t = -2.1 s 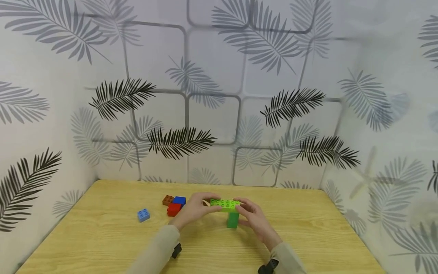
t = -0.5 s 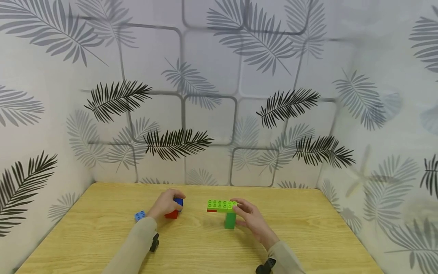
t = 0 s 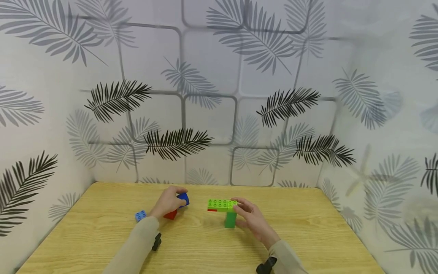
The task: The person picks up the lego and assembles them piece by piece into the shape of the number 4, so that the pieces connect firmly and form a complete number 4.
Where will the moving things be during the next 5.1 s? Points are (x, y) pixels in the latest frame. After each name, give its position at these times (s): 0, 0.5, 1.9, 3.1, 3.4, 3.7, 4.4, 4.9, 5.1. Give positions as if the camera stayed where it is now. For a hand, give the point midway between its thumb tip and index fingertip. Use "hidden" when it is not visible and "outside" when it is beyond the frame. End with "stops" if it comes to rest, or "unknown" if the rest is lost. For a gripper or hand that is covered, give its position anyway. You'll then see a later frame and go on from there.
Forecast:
dark blue lego brick: (183, 199) (193, 195) (221, 192) (231, 199) stops
left hand: (190, 192) (201, 188) (224, 186) (233, 192) (233, 192) (233, 192) (234, 192) (230, 193) (224, 198)

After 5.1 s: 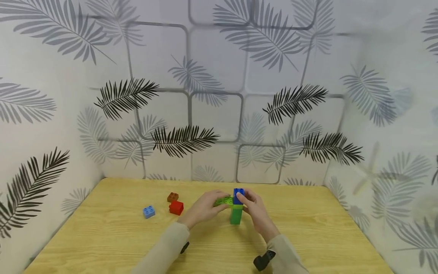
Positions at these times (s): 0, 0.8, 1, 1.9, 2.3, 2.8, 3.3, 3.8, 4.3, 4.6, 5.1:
red lego brick: (177, 208) (177, 208) (177, 208) (178, 208) (178, 209) (185, 208) (199, 203) (204, 198) (209, 194) (211, 194) (216, 194)
left hand: (230, 194) (206, 196) (198, 195) (185, 204) (184, 206) (192, 203) (205, 197) (210, 193) (214, 188) (216, 188) (222, 188)

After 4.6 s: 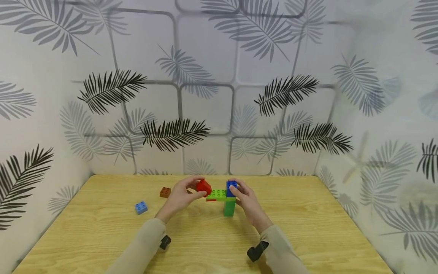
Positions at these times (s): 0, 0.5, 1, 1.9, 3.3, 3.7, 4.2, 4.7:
left hand: (209, 181) (215, 181) (216, 182) (217, 183) (217, 186) (212, 186) (197, 193) (181, 187)

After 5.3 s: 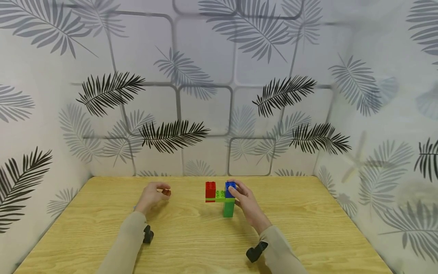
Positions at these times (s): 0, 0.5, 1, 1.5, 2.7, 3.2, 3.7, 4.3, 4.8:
brown lego brick: (166, 193) (168, 198) (181, 203) (188, 201) (202, 179) (209, 177) (219, 178) (228, 182) (229, 182)
left hand: (175, 189) (177, 193) (186, 199) (195, 195) (208, 175) (212, 174) (220, 175) (229, 178) (231, 179)

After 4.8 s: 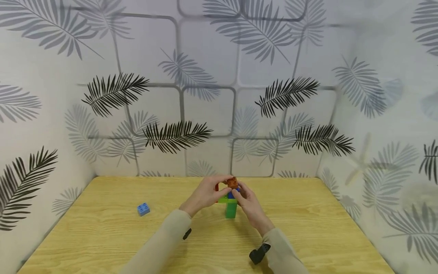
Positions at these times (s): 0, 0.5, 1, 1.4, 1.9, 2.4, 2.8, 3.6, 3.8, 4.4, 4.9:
left hand: (233, 180) (234, 180) (235, 180) (234, 181) (237, 180) (227, 177) (213, 176) (193, 187) (187, 189) (171, 191) (160, 195)

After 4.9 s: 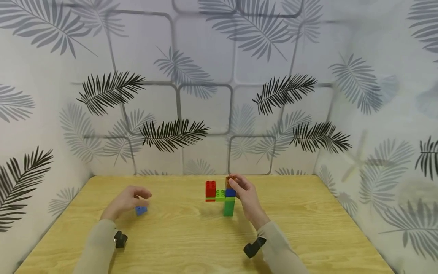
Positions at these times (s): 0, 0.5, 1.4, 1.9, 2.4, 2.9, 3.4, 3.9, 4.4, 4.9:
light blue lego brick: (141, 209) (142, 207) (151, 209) (162, 212) (170, 199) (183, 190) (197, 183) (205, 179) (211, 182) (210, 183)
left hand: (157, 194) (153, 203) (161, 206) (171, 209) (180, 194) (190, 185) (202, 178) (209, 175) (215, 178) (213, 182)

